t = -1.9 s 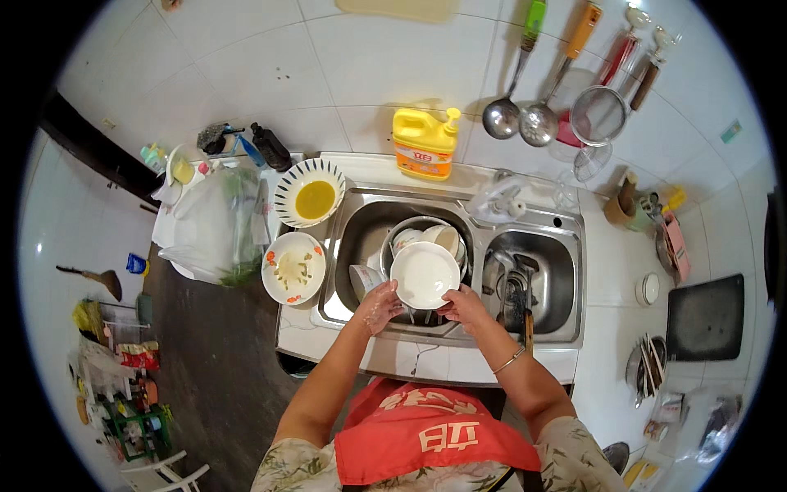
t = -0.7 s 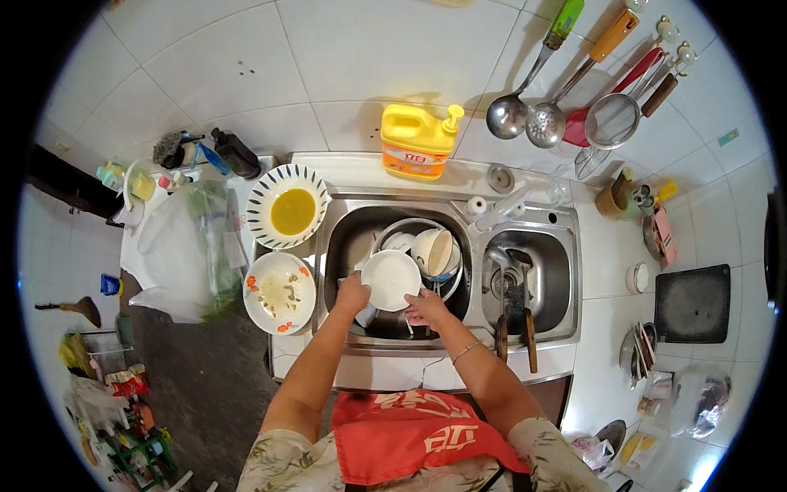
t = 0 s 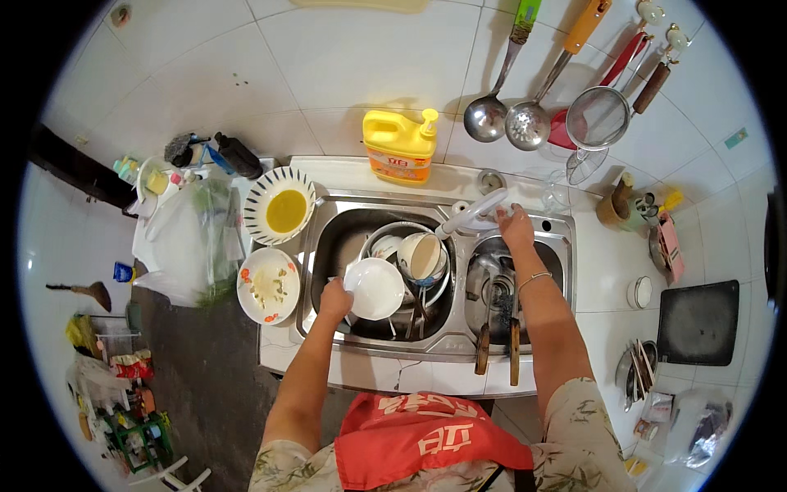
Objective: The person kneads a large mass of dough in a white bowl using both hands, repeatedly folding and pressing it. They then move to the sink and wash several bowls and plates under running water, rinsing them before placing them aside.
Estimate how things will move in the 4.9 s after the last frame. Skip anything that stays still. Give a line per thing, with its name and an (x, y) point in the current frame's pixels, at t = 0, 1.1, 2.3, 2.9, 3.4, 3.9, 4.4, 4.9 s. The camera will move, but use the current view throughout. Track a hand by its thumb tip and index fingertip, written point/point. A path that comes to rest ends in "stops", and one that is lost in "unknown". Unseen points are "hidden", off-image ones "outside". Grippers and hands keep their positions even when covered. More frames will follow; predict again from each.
blue bowl with white interior: (373, 289) (419, 258) (404, 284) (445, 264) (420, 259) (401, 258) (426, 266) (448, 265)
left hand: (345, 293)/(342, 284) (391, 262)/(389, 255) (374, 259)/(394, 264) (417, 238)/(431, 240) (395, 255)/(402, 251) (359, 248)/(376, 245) (391, 238)/(403, 245) (409, 249)/(423, 250)
right hand: (501, 212)/(514, 206) (441, 295)/(436, 287) (409, 315)/(408, 302) (480, 240)/(458, 243) (445, 226)/(431, 231) (432, 222)/(420, 233) (447, 236)/(438, 240) (488, 249)/(467, 247)

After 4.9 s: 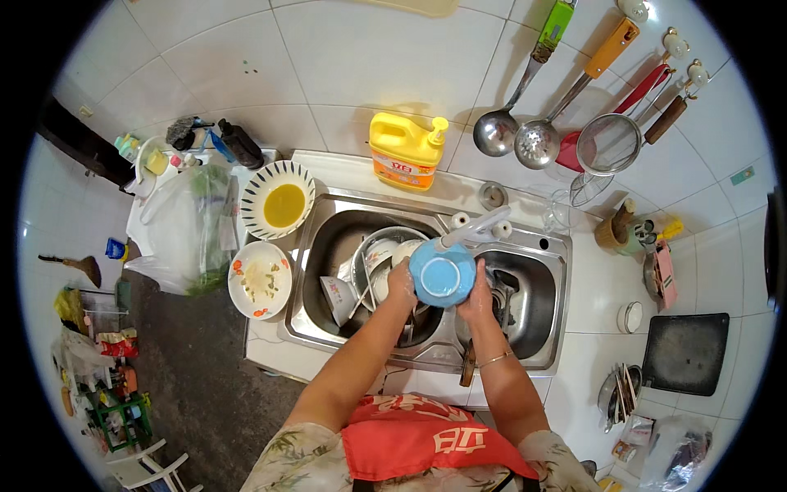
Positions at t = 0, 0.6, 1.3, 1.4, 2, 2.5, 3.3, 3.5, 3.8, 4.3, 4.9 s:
blue bowl with white interior: (441, 273) (466, 275) (460, 265) (465, 260) (451, 273) (444, 267) (390, 266) (385, 269) (402, 272) (418, 264) (418, 261)
left hand: (404, 254)/(418, 256) (448, 233)/(455, 244) (437, 251)/(446, 252) (445, 255)/(452, 257) (435, 237)/(451, 239) (417, 230)/(427, 239) (369, 267)/(372, 256) (385, 269)/(383, 266) (392, 264)/(394, 268) (385, 259)/(398, 253) (416, 269)/(396, 259)
right hand: (483, 261)/(462, 257) (509, 270)/(484, 262) (497, 261)/(470, 254) (504, 257)/(479, 247) (493, 262)/(467, 255) (481, 261)/(460, 254) (402, 230)/(398, 233) (381, 248)/(385, 233) (403, 247)/(407, 236) (458, 258)/(438, 250) (418, 286)/(416, 279)

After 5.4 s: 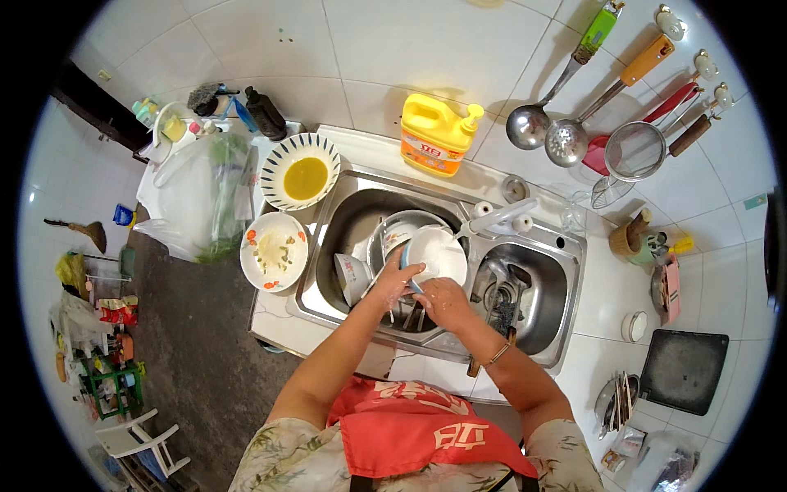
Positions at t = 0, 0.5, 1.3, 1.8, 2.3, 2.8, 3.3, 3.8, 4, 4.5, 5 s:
blue bowl with white interior: (434, 260) (424, 258) (396, 282) (382, 280) stops
left hand: (422, 263)/(413, 251) (409, 259)/(398, 238) (373, 282)/(374, 263) (361, 270)/(355, 255) (366, 263)/(360, 245) (397, 243)/(416, 236) (416, 253)/(432, 249) (430, 233)/(433, 243) (427, 226)/(433, 244) (429, 228)/(447, 242) (421, 225)/(414, 222)
right hand: (419, 301)/(420, 294) (446, 240)/(441, 242) (451, 239)/(448, 242) (472, 240)/(448, 242) (456, 245)/(451, 248) (461, 264)/(426, 255) (437, 270)/(429, 250) (445, 246)/(443, 237) (426, 265)/(432, 239) (426, 267)/(430, 244) (444, 226)/(452, 220)

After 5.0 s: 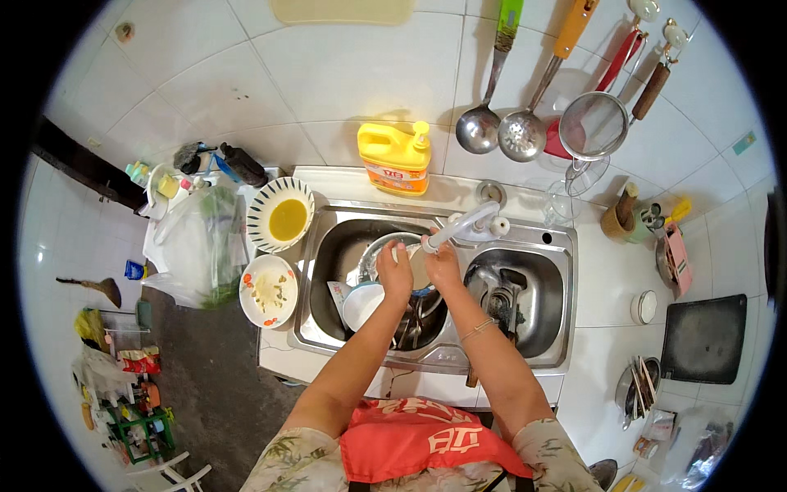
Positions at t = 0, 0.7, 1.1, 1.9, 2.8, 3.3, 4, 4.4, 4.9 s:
left hand: (401, 246)/(395, 244) (423, 260)/(426, 262) (429, 275)/(426, 273) (426, 300)/(424, 276) (423, 267)/(432, 268) (422, 260)/(425, 274) (438, 291)/(441, 263) (397, 246)/(416, 242) (429, 272)/(436, 267)
right hand: (425, 243)/(433, 235) (409, 278)/(423, 255) (424, 270)/(444, 247) (428, 290)/(414, 256) (418, 265)/(431, 246) (417, 279)/(419, 263) (444, 246)/(429, 261) (437, 249)/(412, 242) (436, 252)/(450, 236)

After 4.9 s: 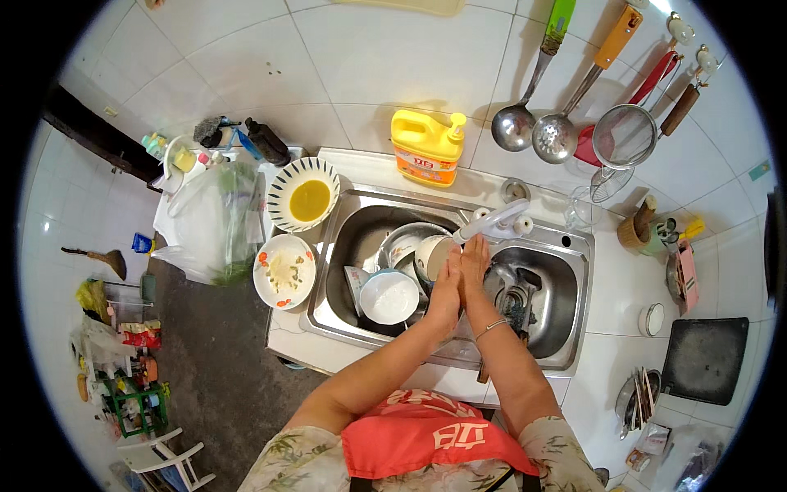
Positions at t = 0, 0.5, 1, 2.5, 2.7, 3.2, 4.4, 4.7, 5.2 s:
blue bowl with white interior: (389, 296) (389, 296) (390, 293) (421, 275) (443, 259) (434, 269) (461, 264) (458, 262) (428, 276)
left hand: (449, 264)/(455, 260) (429, 264)/(440, 268) (373, 278)/(368, 268) (395, 247)/(419, 255) (401, 254)/(423, 249) (423, 260)/(428, 267) (451, 266)/(437, 243) (422, 248)/(432, 238) (410, 262)/(416, 260)
right hand: (456, 245)/(471, 231) (440, 266)/(437, 244) (440, 247)/(425, 255) (427, 306)/(431, 304) (480, 250)/(462, 247) (441, 243)/(436, 242) (500, 259)/(481, 252) (496, 256)/(478, 247) (447, 307)/(445, 299)

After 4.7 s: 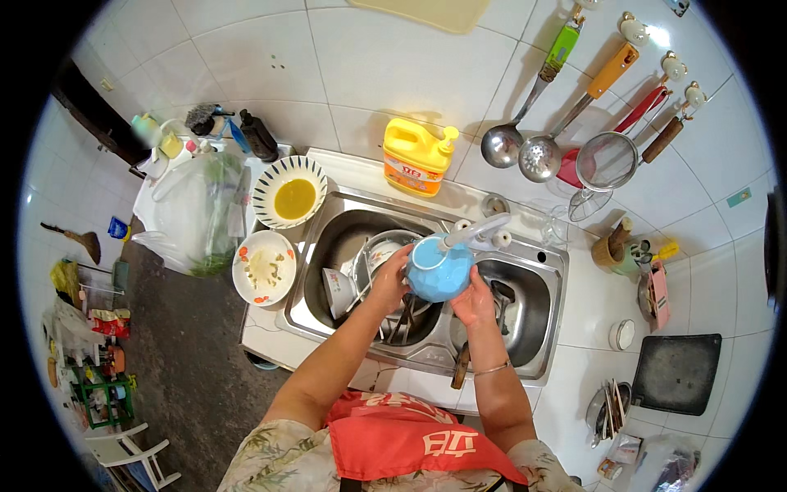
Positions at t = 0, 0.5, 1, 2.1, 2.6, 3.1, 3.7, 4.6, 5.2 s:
blue bowl with white interior: (440, 268) (408, 281) (409, 285) (430, 298) (455, 300) (581, 291) (597, 298) stops
white bowl with red markings: (337, 290) (337, 290) (337, 290) (339, 288) (338, 284) (434, 271) (552, 303) (518, 312) (418, 267)
left hand: (405, 253)/(414, 245) (391, 267)/(396, 265) (380, 259)/(406, 271) (336, 282)/(320, 273) (333, 283)/(332, 279) (411, 305)/(413, 301) (494, 327)/(502, 325) (463, 334)/(475, 331) (386, 268)/(391, 261)
right hand: (476, 265)/(458, 256) (425, 312)/(423, 304) (418, 319)/(421, 307) (470, 300)/(444, 294) (495, 305)/(469, 297) (570, 301)/(571, 306) (576, 303)/(580, 306) (511, 307)/(500, 301) (423, 295)/(433, 273)

